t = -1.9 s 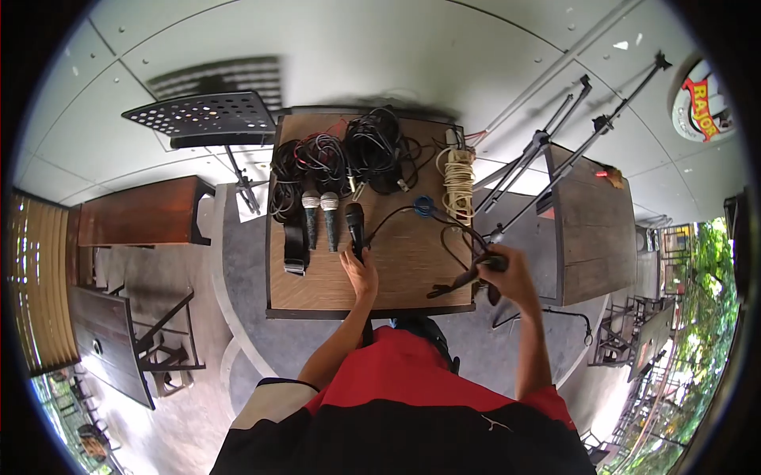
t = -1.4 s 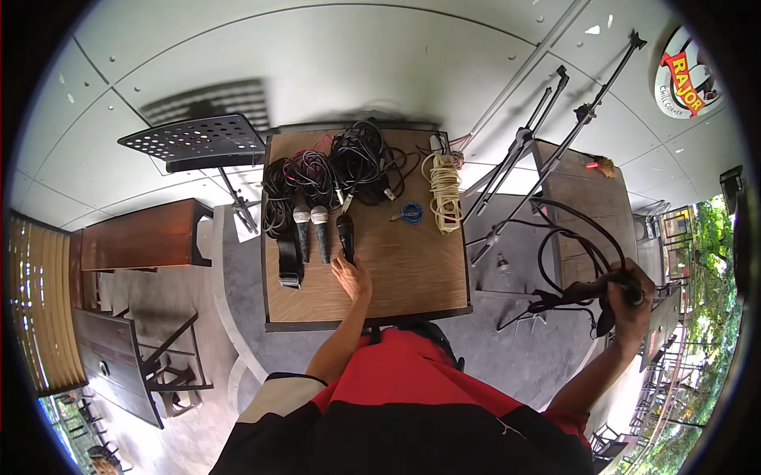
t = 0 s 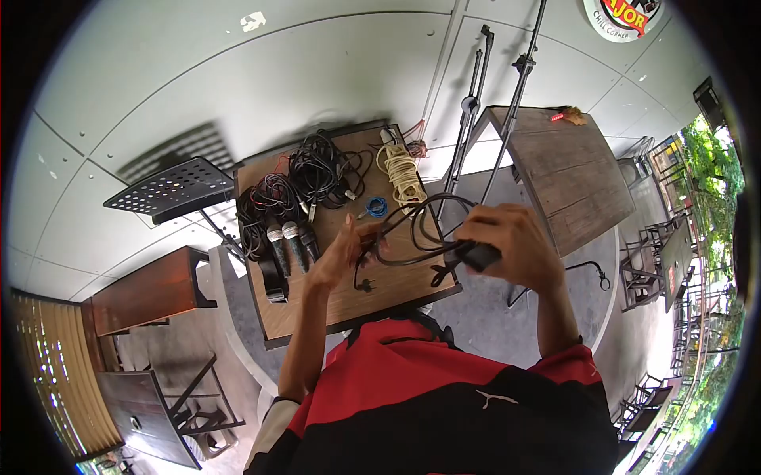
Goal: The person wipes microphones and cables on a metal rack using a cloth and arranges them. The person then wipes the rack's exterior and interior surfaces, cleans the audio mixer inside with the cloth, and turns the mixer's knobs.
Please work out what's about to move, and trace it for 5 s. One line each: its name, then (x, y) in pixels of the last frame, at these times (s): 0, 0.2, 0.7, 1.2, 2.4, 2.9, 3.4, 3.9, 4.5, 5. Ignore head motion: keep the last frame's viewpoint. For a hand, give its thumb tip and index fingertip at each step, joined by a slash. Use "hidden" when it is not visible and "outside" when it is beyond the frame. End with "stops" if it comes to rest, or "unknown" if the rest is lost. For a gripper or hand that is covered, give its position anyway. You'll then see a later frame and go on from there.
dark gray and yellow cloth: (478, 255) (453, 277) (453, 284) (410, 213) (446, 217) (431, 250) (417, 242) (410, 276) (447, 278) (388, 247)
short black power cord: (416, 232) (409, 241) (404, 239) (407, 249) (428, 239) (408, 234) (402, 194) (366, 202) (346, 193) (378, 194)
left hand: (355, 215)/(382, 230) (385, 223)/(387, 230) (394, 226)/(383, 213) (410, 226)/(406, 215) (434, 218)/(427, 213) (394, 192)/(393, 203) (368, 165)/(370, 201) (309, 170)/(321, 206) (286, 171)/(297, 201) (322, 170)/(331, 199)
right hand: (470, 259)/(465, 238) (449, 270)/(441, 260) (451, 279)/(439, 265) (410, 219)/(415, 197) (446, 210)/(449, 189) (426, 245)/(429, 245) (418, 227)/(415, 224) (399, 274)/(406, 267) (449, 277)/(448, 267) (374, 248)/(380, 226)

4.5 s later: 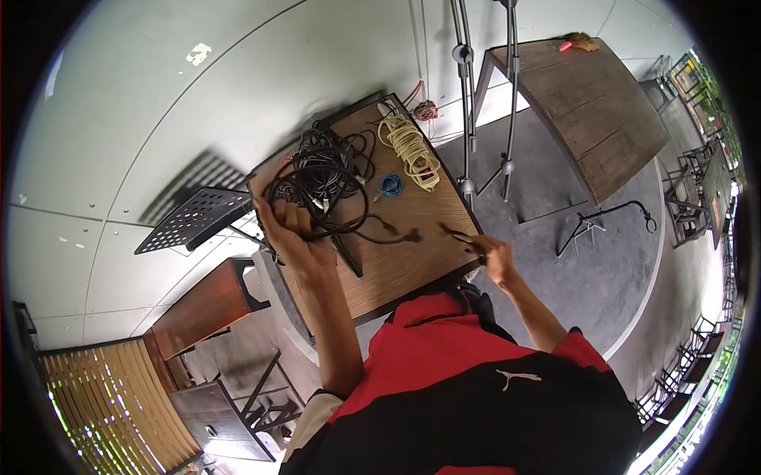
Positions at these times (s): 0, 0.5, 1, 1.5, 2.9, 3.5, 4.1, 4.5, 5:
dark gray and yellow cloth: (472, 249) (388, 241) (448, 260) (455, 196) (431, 190) (416, 175) (451, 246) (425, 247) (494, 218)
short black power cord: (323, 202) (359, 192) (356, 218) (383, 239) (371, 223) (369, 221) (364, 183) (384, 197) (365, 234)
left hand: (257, 200)/(276, 224) (287, 191)/(304, 216) (277, 216)/(294, 242) (366, 203)/(371, 206) (344, 208)/(346, 215) (389, 226)/(388, 209) (363, 177)/(366, 172) (352, 196)/(360, 196) (334, 223)/(339, 227)
right hand: (475, 248)/(472, 238) (373, 244)/(375, 221) (439, 258)/(440, 245) (428, 186)/(423, 173) (395, 198)/(394, 174) (376, 188)/(383, 163) (454, 217)/(445, 220) (433, 211)/(417, 213) (503, 192)/(490, 183)

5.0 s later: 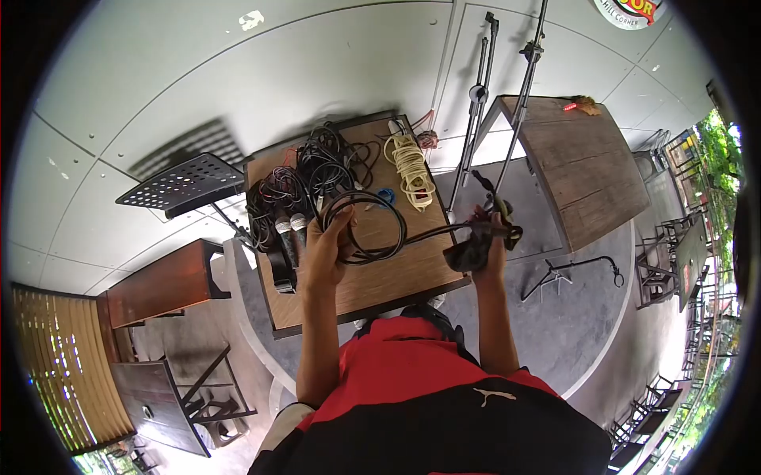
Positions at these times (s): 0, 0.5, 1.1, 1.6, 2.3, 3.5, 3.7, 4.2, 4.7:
dark gray and yellow cloth: (485, 237) (504, 232) (394, 231) (455, 225) (433, 237) (362, 221) (357, 222) (409, 247) (385, 230)
short black power cord: (369, 227) (367, 242) (391, 262) (381, 237) (398, 245) (365, 234) (359, 233) (365, 230) (358, 232)
left hand: (346, 207)/(349, 212) (353, 216)/(354, 209) (389, 257)/(389, 230) (361, 215)/(372, 217) (385, 229)/(392, 240) (359, 259)/(348, 255) (356, 246)/(337, 236) (369, 244)/(350, 235) (369, 255)/(345, 247)
right hand: (498, 216)/(486, 206) (504, 238)/(494, 209) (385, 240)/(397, 216) (428, 225)/(437, 208) (421, 246)/(426, 224) (366, 227)/(353, 218) (358, 223)/(345, 217) (405, 252)/(411, 236) (384, 235)/(390, 228)

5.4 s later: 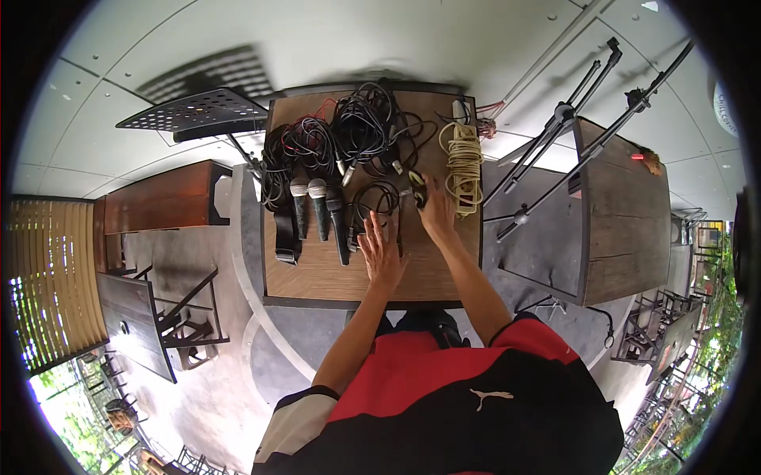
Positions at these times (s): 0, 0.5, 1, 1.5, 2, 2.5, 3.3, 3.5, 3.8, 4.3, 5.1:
dark gray and yellow cloth: (417, 190) (418, 222) (449, 214) (406, 103) (400, 112) (436, 121) (405, 109) (411, 104) (397, 123) (393, 134) (424, 152)
small coiled blue cable: (413, 214) (406, 231) stops
coiled black microphone cable: (390, 145) (390, 145) (390, 145) (390, 145) (392, 142) (420, 144) (422, 150) (425, 146) (431, 133) stops
coiled black cable with silver plug: (364, 125) (364, 125) (364, 125) (364, 125) (357, 126) (353, 124) (352, 125) (354, 126) (352, 125) (361, 127) (395, 127)
long black power cable: (357, 110) (357, 110) (357, 110) (357, 110) (351, 117) (346, 115) (344, 116) (346, 116) (342, 114) (337, 118) (352, 119)
left hand: (406, 254)/(390, 217) (403, 252)/(388, 220) (403, 254)/(386, 226) (385, 169)/(362, 142) (366, 152)/(350, 141) (361, 150)/(347, 139) (360, 151)/(347, 138) (364, 156)/(352, 141) (356, 157)/(341, 138) (341, 163)/(327, 145) (358, 159)/(350, 136)
right hand: (421, 200)/(427, 178) (412, 235)/(431, 227) (437, 216)/(448, 214) (401, 108)/(415, 100) (395, 123)/(414, 116) (431, 132)/(448, 125) (410, 114)/(416, 106) (406, 113)/(421, 101) (375, 115)/(400, 113) (378, 133)/(398, 131) (412, 137)/(432, 142)

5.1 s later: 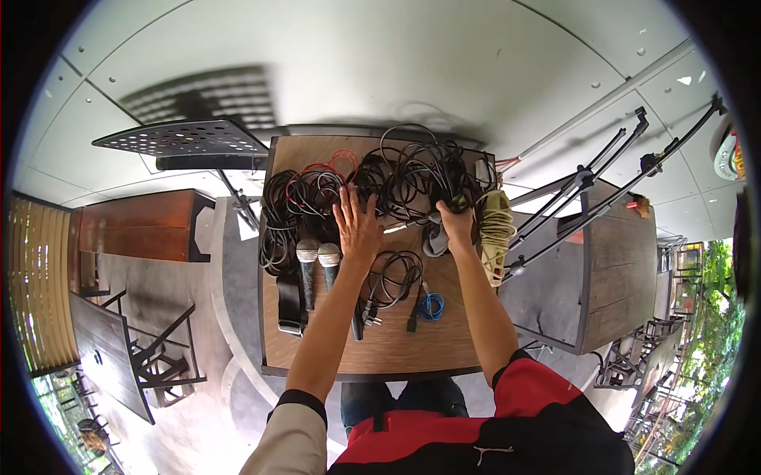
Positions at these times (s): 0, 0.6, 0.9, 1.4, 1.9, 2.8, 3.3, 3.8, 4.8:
dark gray and yellow cloth: (447, 217) (478, 241) (455, 254) (426, 213) (406, 207) (678, 168) hidden hidden hidden
coiled black cable with silver plug: (417, 186) (445, 199) (427, 217) (401, 206) stops
long black power cable: (375, 176) (367, 164) (366, 159) (361, 162) (363, 164) (431, 17) hidden hidden hidden
left hand: (377, 223)/(371, 196) (363, 192)/(357, 177) (356, 181)/(346, 170) (349, 181)/(339, 170) (350, 189)/(343, 178) (400, 25)/(397, 20) unknown
right hand: (438, 201)/(455, 205) (482, 213)/(479, 212) (452, 227)/(450, 230) (422, 215)/(437, 188) (395, 165)/(394, 178) (692, 118)/(645, 67) unknown

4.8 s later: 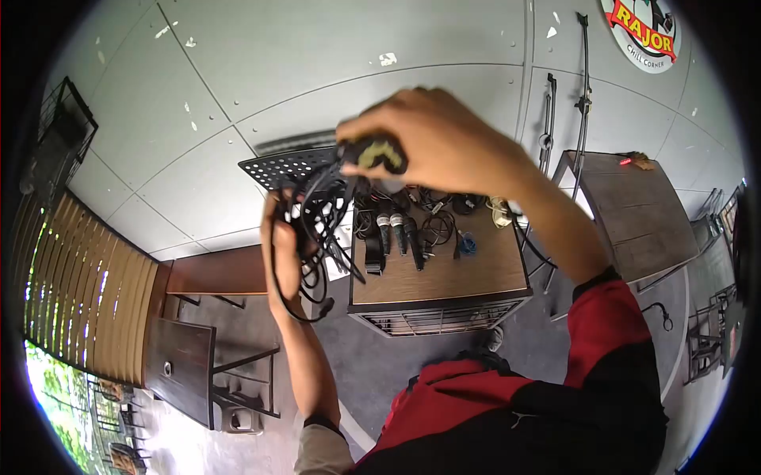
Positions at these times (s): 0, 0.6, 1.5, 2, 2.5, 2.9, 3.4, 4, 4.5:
dark gray and yellow cloth: (376, 160) (470, 277) (483, 280) (511, 285) (536, 297) (579, 282) (458, 241) (445, 284) (469, 253)
long black power cable: (312, 232) (405, 341) (428, 295) (361, 295) (276, 292) (325, 288) (421, 264) (425, 228) (442, 270)
left hand: (290, 220)/(301, 198) (421, 320)/(414, 327) (446, 253)/(435, 272) (321, 260)/(327, 259) (204, 270)/(227, 270) (277, 254)/(282, 257) (396, 228)/(417, 235) (375, 220)/(400, 224) (424, 237)/(438, 244)
right hand: (362, 166)/(352, 143) (456, 277)/(463, 267) (475, 283)/(477, 271) (508, 287)/(508, 278) (535, 291)/(533, 281) (572, 271)/(574, 274) (429, 262)/(436, 243) (421, 305)/(425, 288) (461, 251)/(467, 241)

